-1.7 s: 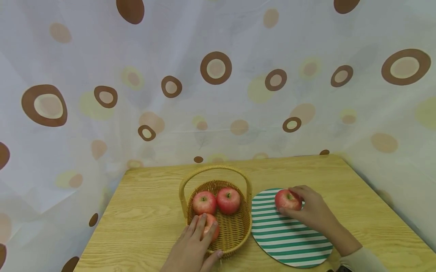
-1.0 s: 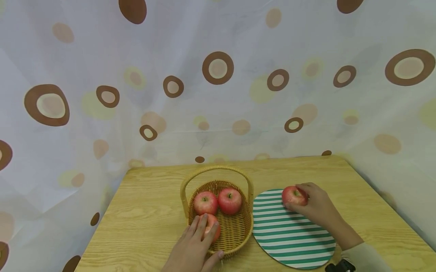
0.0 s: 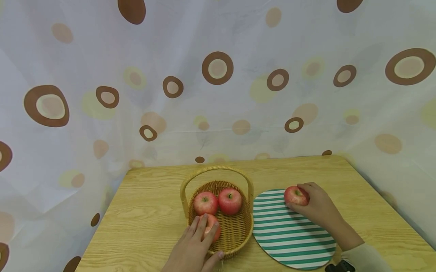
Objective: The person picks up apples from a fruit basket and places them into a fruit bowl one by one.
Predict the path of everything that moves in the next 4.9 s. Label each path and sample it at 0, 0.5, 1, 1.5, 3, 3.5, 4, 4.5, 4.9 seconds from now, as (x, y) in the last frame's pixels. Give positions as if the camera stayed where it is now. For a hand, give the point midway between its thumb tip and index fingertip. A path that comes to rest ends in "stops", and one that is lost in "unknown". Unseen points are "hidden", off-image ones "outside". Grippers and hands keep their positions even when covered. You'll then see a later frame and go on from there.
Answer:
left hand: (226, 232) (226, 232) (226, 231) (226, 231) (214, 231) stops
right hand: (293, 193) (293, 192) (282, 197) (265, 213) (224, 223) (216, 224) (212, 224) stops

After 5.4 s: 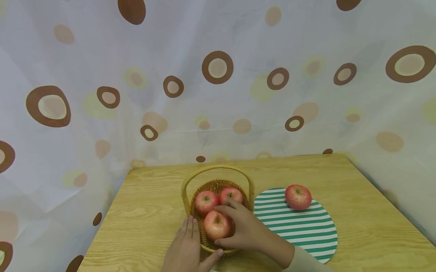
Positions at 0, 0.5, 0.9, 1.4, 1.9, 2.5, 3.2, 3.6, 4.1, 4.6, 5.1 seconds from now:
orange-red apple: (217, 226) (226, 225) (234, 223) (247, 219) (264, 216) (274, 207) (272, 206) (270, 205) (269, 204) (270, 202) (270, 200)
right hand: (219, 222) (228, 221) (235, 219) (249, 217) (265, 212) (274, 205) (272, 202) (269, 201) (269, 199) (270, 198) (270, 196)

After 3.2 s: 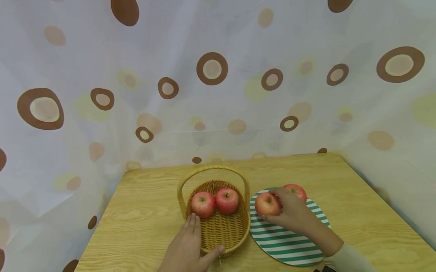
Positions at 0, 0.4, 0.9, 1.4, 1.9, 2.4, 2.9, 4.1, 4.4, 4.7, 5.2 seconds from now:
right hand: (268, 202) (265, 200) (265, 199) (266, 198) (266, 196) (267, 197) (267, 197) (230, 219) (222, 215) (218, 210) (209, 202)

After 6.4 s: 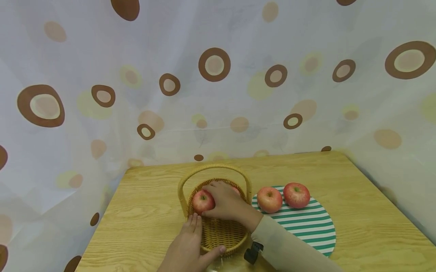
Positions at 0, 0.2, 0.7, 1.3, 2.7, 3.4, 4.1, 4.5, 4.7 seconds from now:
red apple: (204, 202) (204, 203) (204, 203) (203, 202) (221, 208) (239, 220) (266, 217) (278, 217) (286, 217)
right hand: (208, 198) (208, 198) (207, 198) (206, 198) (222, 204) (240, 215) (266, 212) (278, 212) (285, 211)

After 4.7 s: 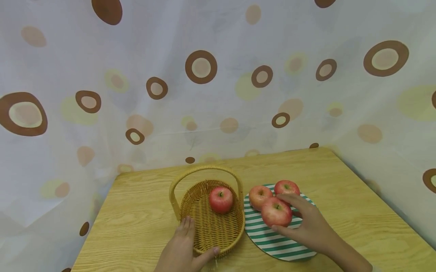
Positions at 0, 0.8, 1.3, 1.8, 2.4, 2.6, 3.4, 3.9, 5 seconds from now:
red apple: (277, 214) (295, 213) (300, 214) stops
right hand: (276, 208) (294, 209) (298, 209) (299, 208) (299, 208) (299, 209) (299, 208) (298, 207) (264, 208)

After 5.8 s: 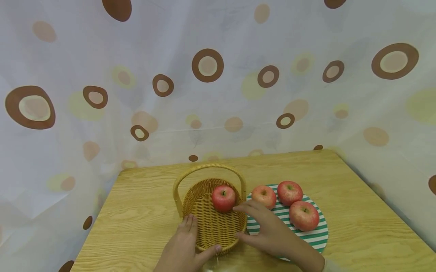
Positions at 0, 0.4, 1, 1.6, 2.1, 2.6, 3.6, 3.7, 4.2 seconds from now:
red apple: (223, 198) (223, 198) (223, 198) (223, 198) (223, 198) (223, 198) (218, 200) (218, 200) (216, 204)
right hand: (238, 219) (222, 220) (212, 215) (210, 205) (211, 200) (212, 198) (214, 199) (214, 199) (213, 202)

